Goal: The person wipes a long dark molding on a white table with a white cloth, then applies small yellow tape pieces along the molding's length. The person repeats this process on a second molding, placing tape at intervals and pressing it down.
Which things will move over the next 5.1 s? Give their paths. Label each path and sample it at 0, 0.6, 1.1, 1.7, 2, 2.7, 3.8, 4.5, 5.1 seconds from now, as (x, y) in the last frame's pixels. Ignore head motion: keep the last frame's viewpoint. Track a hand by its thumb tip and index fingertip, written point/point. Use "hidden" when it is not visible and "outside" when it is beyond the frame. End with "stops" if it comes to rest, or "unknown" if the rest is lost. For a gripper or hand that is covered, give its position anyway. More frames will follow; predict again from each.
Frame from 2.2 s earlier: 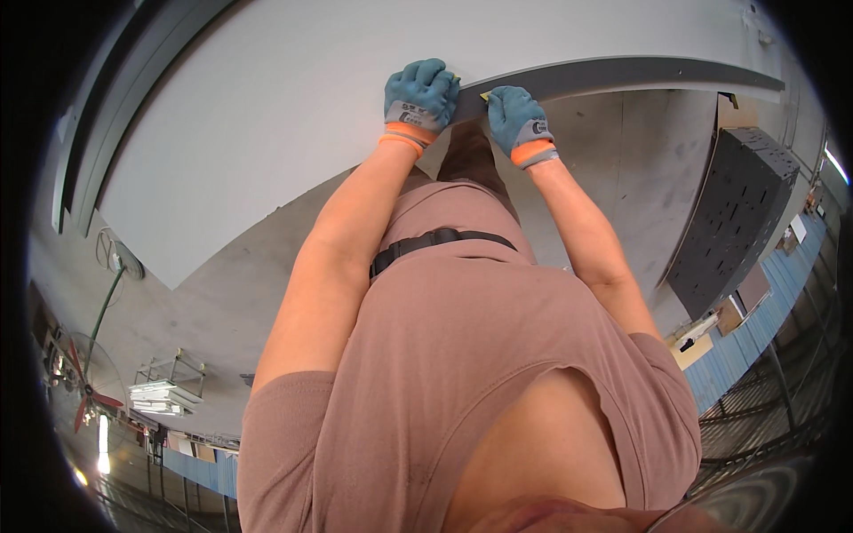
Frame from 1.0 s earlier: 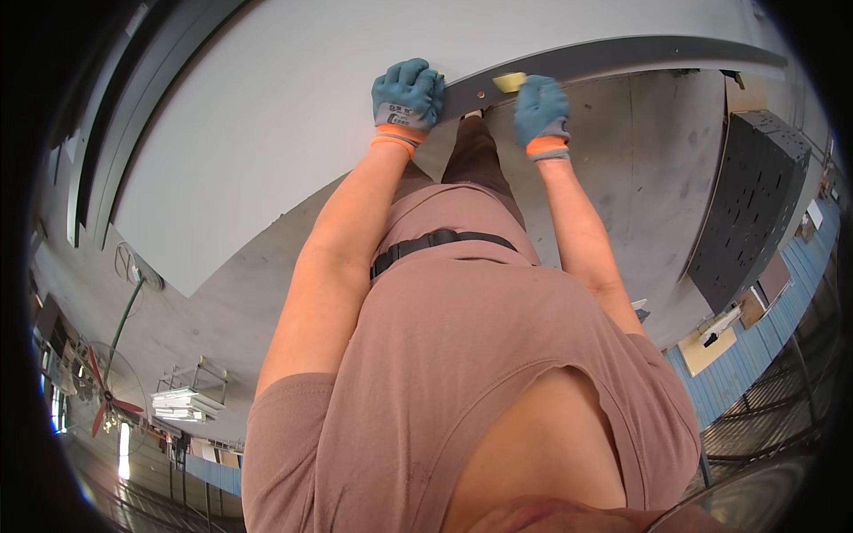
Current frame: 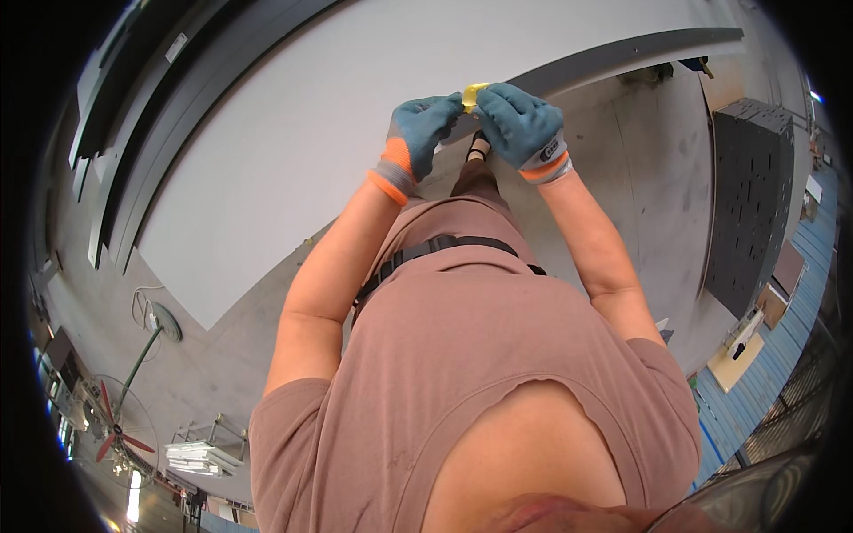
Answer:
small yellow tape piece: (475, 95) (463, 99) (465, 99) (472, 119) (459, 120) (468, 126) (481, 144) (503, 144) (589, 117)
left hand: (455, 98)/(466, 110) (452, 107)/(463, 110) (449, 99)/(457, 98) (466, 124)/(464, 120) (453, 121)/(451, 120) (454, 132)/(454, 115) (464, 147)/(462, 151) (493, 143)/(495, 152) (585, 121)/(578, 130)
right hand: (479, 110)/(482, 96) (476, 116)/(476, 101) (493, 117)/(489, 99) (484, 128)/(481, 118) (491, 125)/(488, 119) (485, 131)/(482, 120) (496, 154)/(494, 148) (528, 155)/(529, 143) (601, 125)/(588, 123)

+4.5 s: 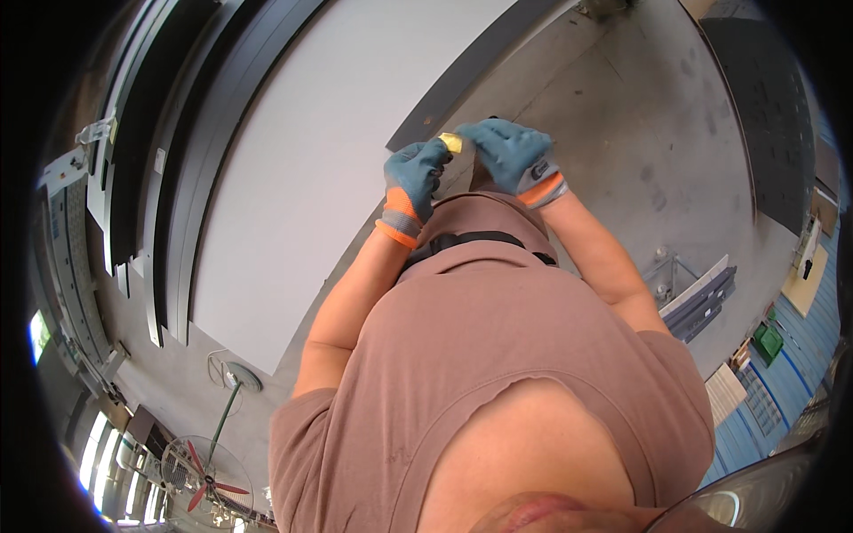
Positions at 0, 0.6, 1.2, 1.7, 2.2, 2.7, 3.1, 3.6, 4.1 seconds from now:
small yellow tape piece: (452, 141) (534, 75) (550, 32) hidden hidden hidden hidden hidden hidden
left hand: (440, 145)/(448, 152) (529, 81)/(529, 93) (461, 98)/(466, 111) (443, 102)/(425, 93) (474, 94)/(454, 58) (512, 51)/(488, 19) (503, 50)/(481, 17) (519, 17)/outside outside
right hand: (479, 143)/(475, 130) (549, 79)/(536, 82) (540, 54)/(542, 72) (546, 84)/(543, 90) (570, 108)/(567, 112) (612, 85)/(615, 94) (626, 61)/(625, 68) outside unknown

